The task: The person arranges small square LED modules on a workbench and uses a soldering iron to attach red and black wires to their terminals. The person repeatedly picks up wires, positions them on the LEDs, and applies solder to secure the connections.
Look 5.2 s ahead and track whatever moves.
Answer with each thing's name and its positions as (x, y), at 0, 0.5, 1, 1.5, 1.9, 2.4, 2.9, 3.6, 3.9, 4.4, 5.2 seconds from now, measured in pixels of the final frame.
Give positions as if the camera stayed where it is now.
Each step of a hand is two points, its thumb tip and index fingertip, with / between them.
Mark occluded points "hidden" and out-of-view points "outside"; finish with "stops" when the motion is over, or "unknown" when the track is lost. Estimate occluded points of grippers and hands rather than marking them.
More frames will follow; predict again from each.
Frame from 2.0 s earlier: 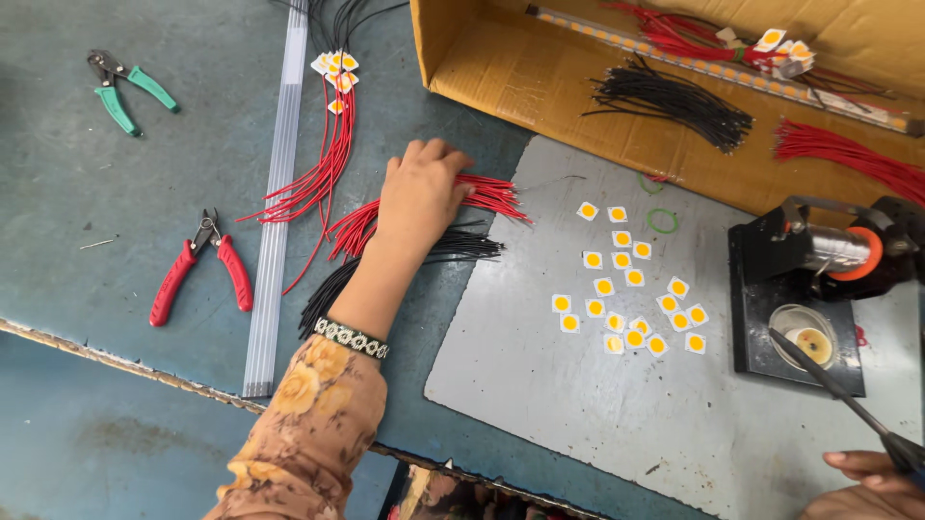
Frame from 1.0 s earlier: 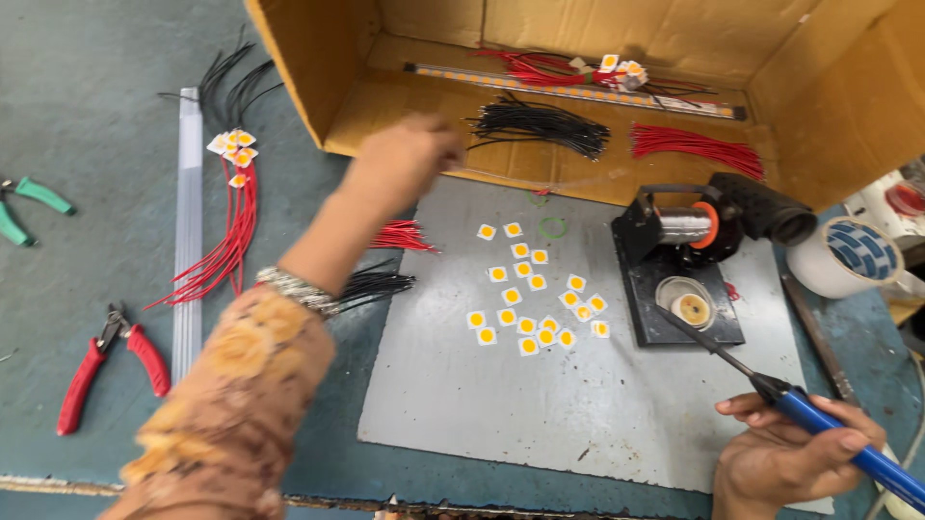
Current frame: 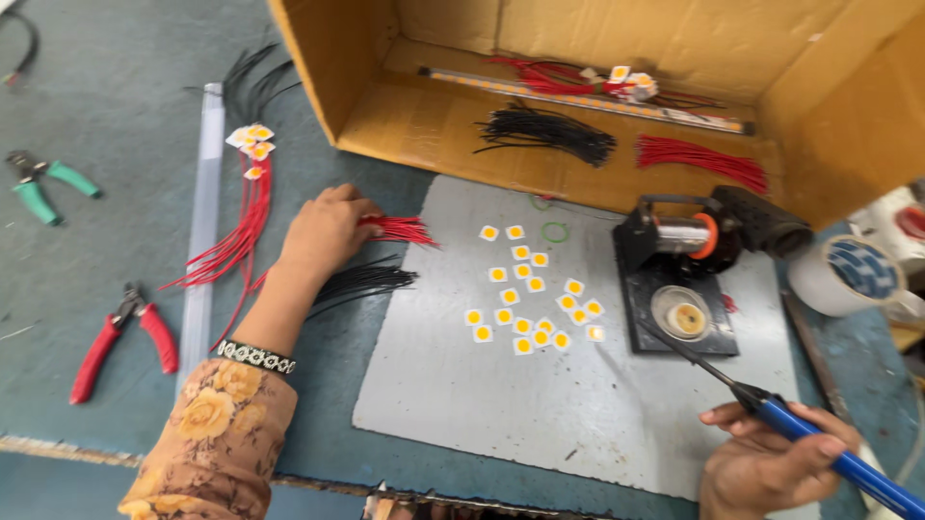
blue soldering iron: (763, 406) (792, 398) (754, 286) (699, 284) (660, 286) (688, 285) (687, 285) (667, 293) (633, 314) (671, 317) (719, 311)
red wire: hidden (348, 201) hidden hidden hidden hidden hidden (324, 347) (332, 337) (355, 332) (353, 328)
red wire: hidden (352, 196) hidden hidden hidden hidden hidden (345, 333) (351, 321) (369, 321) (368, 316)
red wire: hidden hidden hidden hidden hidden (373, 172) (367, 191) stops
red wire: hidden hidden hidden hidden hidden (342, 193) (349, 184) (358, 172) stops
left hand: (377, 230)/(377, 218) (369, 192)/(365, 184) (380, 202)/(375, 194) (352, 168)/(351, 162) (236, 94)/(240, 84) (404, 121)/(408, 122) (286, 65)/(294, 72) (423, 334)/(422, 320) (445, 330)/(434, 317) (462, 351)/(467, 325) (456, 327)/(469, 308)
right hand: (833, 448)/(787, 418) (862, 438)/(811, 406) (841, 310)/(774, 299) (774, 303)/(718, 292) (733, 298)/(688, 289) (759, 305)/(708, 296) (755, 300)/(706, 291) (741, 306)/(697, 302) (699, 326)/(677, 308) (740, 340)/(702, 325) (768, 352)/(722, 325)

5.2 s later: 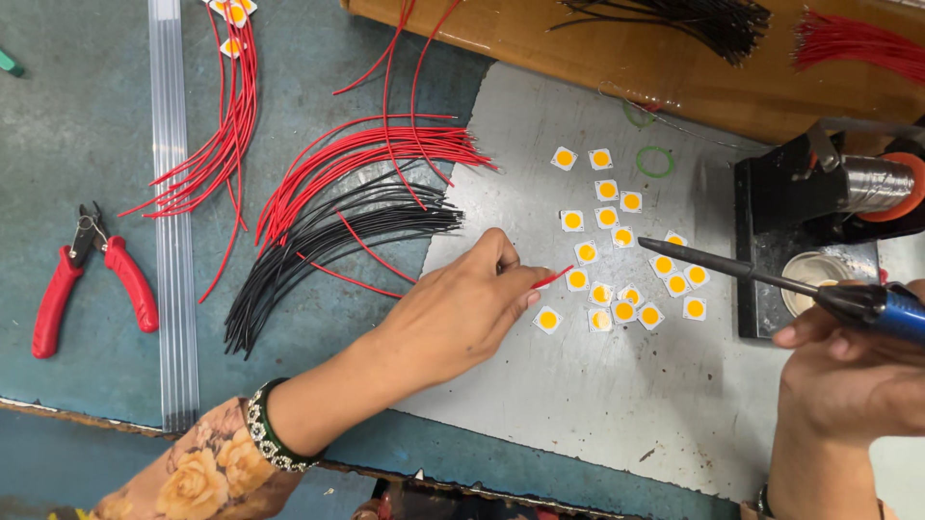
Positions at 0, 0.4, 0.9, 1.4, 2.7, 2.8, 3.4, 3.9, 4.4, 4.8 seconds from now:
blue soldering iron: (879, 308) (859, 314) (716, 396) (683, 404) (674, 420) (672, 421) (681, 418) (669, 423) (739, 408) (788, 368)
red wire: (393, 295) (369, 304) (368, 333) (369, 334) (373, 343) (372, 343) (373, 345) (375, 344) (374, 345) (353, 335)
red wire: (413, 282) (395, 272) (422, 295) (422, 295) (422, 295) (422, 295) (422, 295) (422, 295) (422, 295) (381, 281)
left hand: (531, 304)/(545, 277) (515, 322)/(519, 307) (507, 343)/(501, 328) (503, 342)/(501, 327) (503, 346)/(500, 335) (505, 346)/(501, 335) (510, 349)/(506, 334) (511, 346)/(509, 331) (510, 345)/(507, 331) (513, 317)/(499, 286)
right hand: outside/(866, 319) outside/(861, 325) (727, 428)/(749, 380) (684, 421)/(725, 386) (687, 449)/(697, 418) (688, 450)/(692, 418) (689, 447)/(697, 416) (688, 457)/(693, 424) (736, 423)/(751, 407) (839, 401)/(820, 361)

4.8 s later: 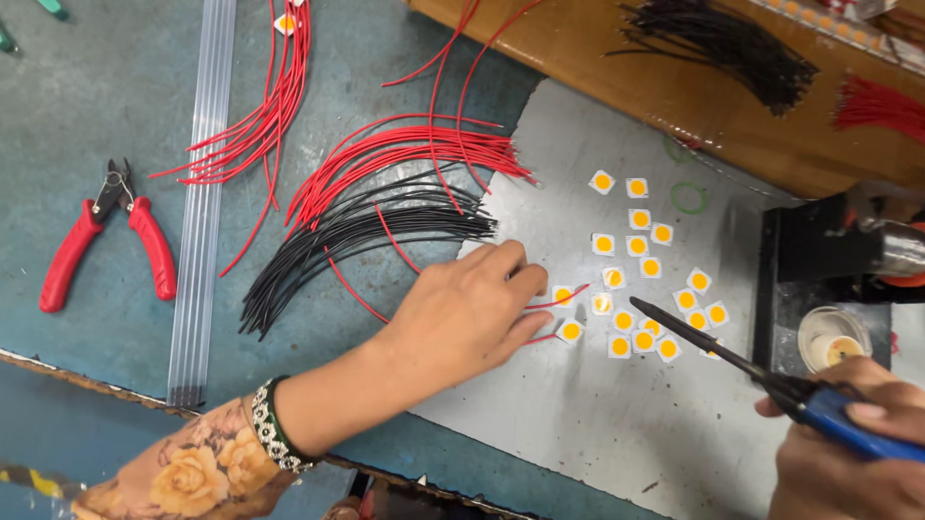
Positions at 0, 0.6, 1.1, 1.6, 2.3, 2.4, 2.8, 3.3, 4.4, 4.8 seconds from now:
blue soldering iron: (807, 403) (832, 396) (730, 390) (677, 355) (661, 354) (656, 355) (655, 354) (639, 355) (830, 383) (878, 421)
red wire: (419, 272) (427, 267) (416, 279) (409, 299) (410, 305) (410, 306) (412, 305) (413, 312) (413, 303) (408, 295)
square white and yellow LED module: (562, 295) (562, 295) (562, 295) (562, 295) (562, 295) (562, 295) (562, 295) (562, 295) (563, 296) (577, 332)
left hand: (543, 323)/(533, 290) (561, 283)/(548, 271) (532, 310)/(520, 298) (532, 310)/(514, 298) (531, 313)/(514, 298) (531, 311)/(515, 299) (530, 307)/(515, 299) (527, 314)/(514, 299) (534, 314)/(523, 303) (540, 326)/(528, 316)
right hand: (858, 441)/(837, 400) outside/(881, 407) (829, 453)/(806, 384) (754, 397)/(748, 342) (723, 392)/(724, 339) (714, 393)/(719, 340) (708, 388)/(718, 340) (677, 398)/(681, 353) (847, 368)/(864, 391) outside/(914, 434)

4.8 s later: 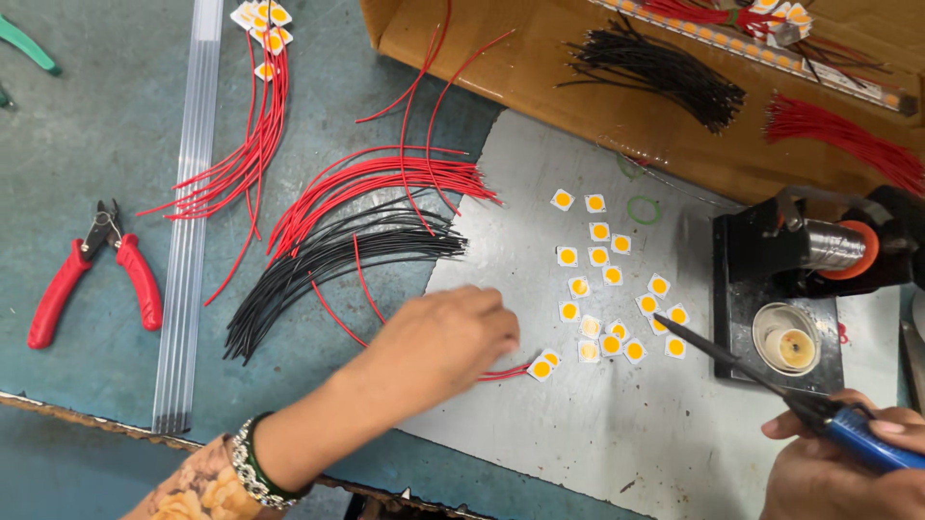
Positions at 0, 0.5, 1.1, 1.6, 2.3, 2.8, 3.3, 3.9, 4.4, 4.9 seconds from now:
blue soldering iron: (835, 422) (825, 411) (820, 408) (815, 407) (822, 409) (822, 414) (811, 405) (818, 406) (816, 404) (811, 404)
red wire: (402, 142) (402, 142) (402, 142) (402, 142) (402, 142) (402, 142) (402, 142) (402, 142) (402, 136) (379, 154)
square white and yellow LED module: (569, 311) (577, 317) (562, 324) (551, 330) stops
square white and yellow LED module: (580, 286) (580, 286) (580, 286) (587, 284) (543, 303) stops
square white and yellow LED module: (567, 256) (567, 256) (567, 256) (571, 254) (577, 252) (562, 259) (552, 274) (550, 282) stops
left hand: (512, 349)/(501, 340) (575, 331)/(572, 308) (569, 316)/(568, 292) (585, 301)/(586, 276) (564, 260)/(570, 245) (545, 247)/(568, 247) (542, 289)/(556, 280) (506, 259)/(518, 238) (424, 220)/(422, 214) (381, 97)/(364, 93)
right hand: (899, 455)/(870, 432) (910, 463)/(858, 415) (913, 474)/(844, 423) (917, 462)/(838, 418) (922, 470)/(860, 417) (917, 479)/(857, 417) (910, 456)/(822, 418) (891, 444)/(828, 406) (883, 434)/(831, 401) (881, 437)/(828, 403)

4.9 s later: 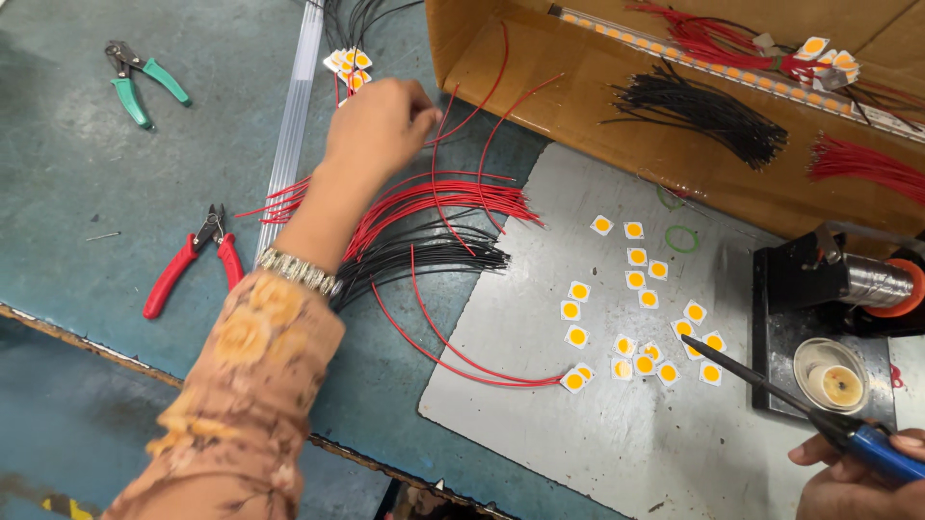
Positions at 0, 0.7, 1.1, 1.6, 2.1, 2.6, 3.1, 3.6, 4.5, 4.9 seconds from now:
blue soldering iron: (856, 438) (849, 434) (812, 396) (682, 375) (676, 389) (675, 393) (666, 396) (665, 398) (734, 416) (750, 386)
red wire: (434, 170) (453, 238) (466, 286) (442, 310) (435, 324) (434, 326) (435, 326) (436, 328) (439, 327) (427, 319)
left hand: (440, 119)/(426, 116) (388, 27)/(383, 18) (548, 340)/(541, 327) (538, 340)/(535, 327) (538, 343)/(534, 331) (537, 348)/(536, 332) (538, 349)/(538, 335) (538, 348)/(539, 333) (538, 349)/(540, 333) (543, 335)/(529, 306)
right hand: outside/(879, 442) outside/(898, 451) outside/(863, 399) (739, 387)/(739, 372) (710, 408)/(718, 376) (709, 410)/(717, 383) (688, 427)/(703, 386) (693, 414)/(702, 385) (783, 441)/(775, 424) (796, 416)/(779, 384)

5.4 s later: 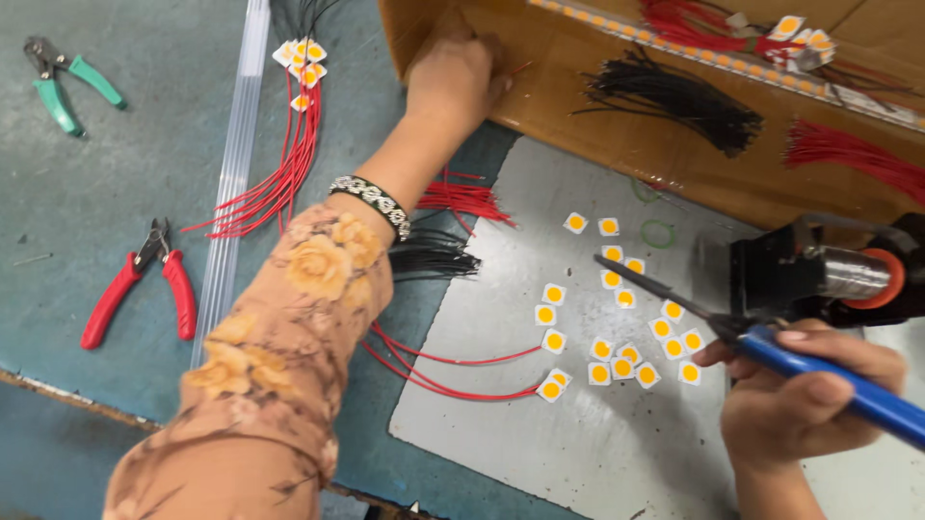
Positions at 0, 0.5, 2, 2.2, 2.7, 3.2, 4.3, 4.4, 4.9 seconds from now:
blue soldering iron: (749, 339) (767, 335) (656, 365) (630, 361) (624, 360) (616, 362) (611, 356) (607, 355) (597, 350)
red wire: (448, 159) hidden (387, 308) (397, 321) (400, 325) (401, 326) stops
left hand: (503, 83)/(491, 63) (476, 142)/(471, 134) (509, 337)/(509, 330) (507, 337)/(506, 330) (496, 339)/(508, 329) (499, 341)/(509, 332) (504, 343)/(508, 334) stops
right hand: (829, 389)/(814, 343) (852, 371)/(823, 336) (709, 378)/(712, 357) (673, 378)/(682, 348) (665, 365)/(669, 351) (652, 363)/(659, 352) (646, 368)/(662, 340) (638, 368)/(655, 341) (620, 363)/(640, 340)

